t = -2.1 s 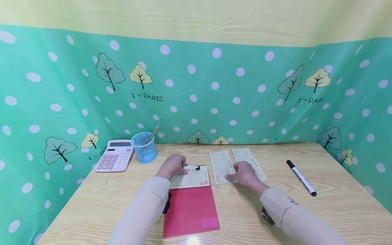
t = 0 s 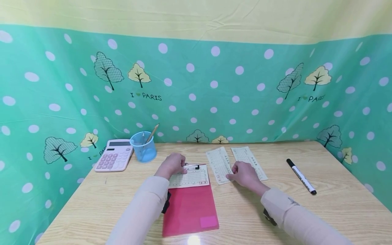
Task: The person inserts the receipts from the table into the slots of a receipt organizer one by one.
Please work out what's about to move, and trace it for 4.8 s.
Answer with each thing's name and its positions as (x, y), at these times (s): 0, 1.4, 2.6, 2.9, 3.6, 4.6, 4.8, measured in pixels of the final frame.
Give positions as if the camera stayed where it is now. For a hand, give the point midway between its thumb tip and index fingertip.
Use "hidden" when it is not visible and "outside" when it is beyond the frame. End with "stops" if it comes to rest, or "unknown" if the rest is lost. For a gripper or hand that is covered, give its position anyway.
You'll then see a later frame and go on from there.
pale paper receipt: (220, 165) (226, 156) (202, 184) (194, 183) (190, 185) (187, 181) (186, 181)
right hand: (229, 177) (240, 157) (216, 174) (209, 175) (198, 178) stops

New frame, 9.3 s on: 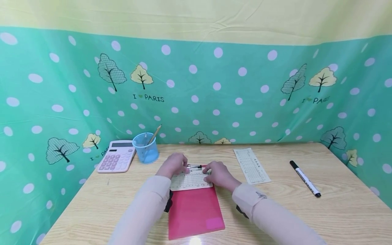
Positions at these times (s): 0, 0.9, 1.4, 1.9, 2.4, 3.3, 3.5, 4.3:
right hand: (201, 178) (201, 179) (198, 186) (199, 185) (218, 171) (262, 170) (264, 173) (263, 177)

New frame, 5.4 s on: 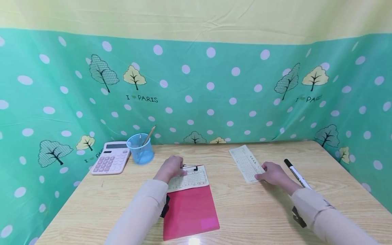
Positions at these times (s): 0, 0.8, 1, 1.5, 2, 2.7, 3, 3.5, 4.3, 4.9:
pale paper receipt: (247, 163) (247, 158) (245, 157) (226, 165) (206, 186) (189, 187) (188, 184) (188, 184) (186, 181) (187, 180)
right hand: (258, 176) (262, 164) (261, 161) (247, 165) (222, 180) (201, 183) (200, 181) (201, 180) stops

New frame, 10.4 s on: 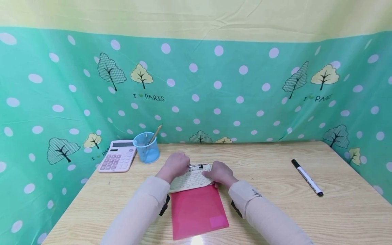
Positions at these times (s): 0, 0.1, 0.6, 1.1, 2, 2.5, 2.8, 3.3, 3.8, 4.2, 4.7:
pale paper receipt: (191, 180) (191, 180) (191, 179) (190, 180) (190, 179) (191, 181) (193, 179) (194, 178) (193, 178) (195, 177) (207, 175)
red clipboard receipt organizer: (198, 201) (198, 201) (198, 201) (198, 201) (198, 201) (199, 202) (198, 201) (197, 201) (197, 201) (199, 200) (211, 197)
left hand: (183, 170) (183, 170) (183, 170) (183, 170) (181, 170) (185, 177) (184, 175) (180, 179) (178, 181) (180, 181) (194, 177)
right hand: (205, 178) (205, 178) (205, 178) (205, 178) (205, 178) (205, 178) (205, 178) (208, 181) (202, 179) (204, 183) (217, 181)

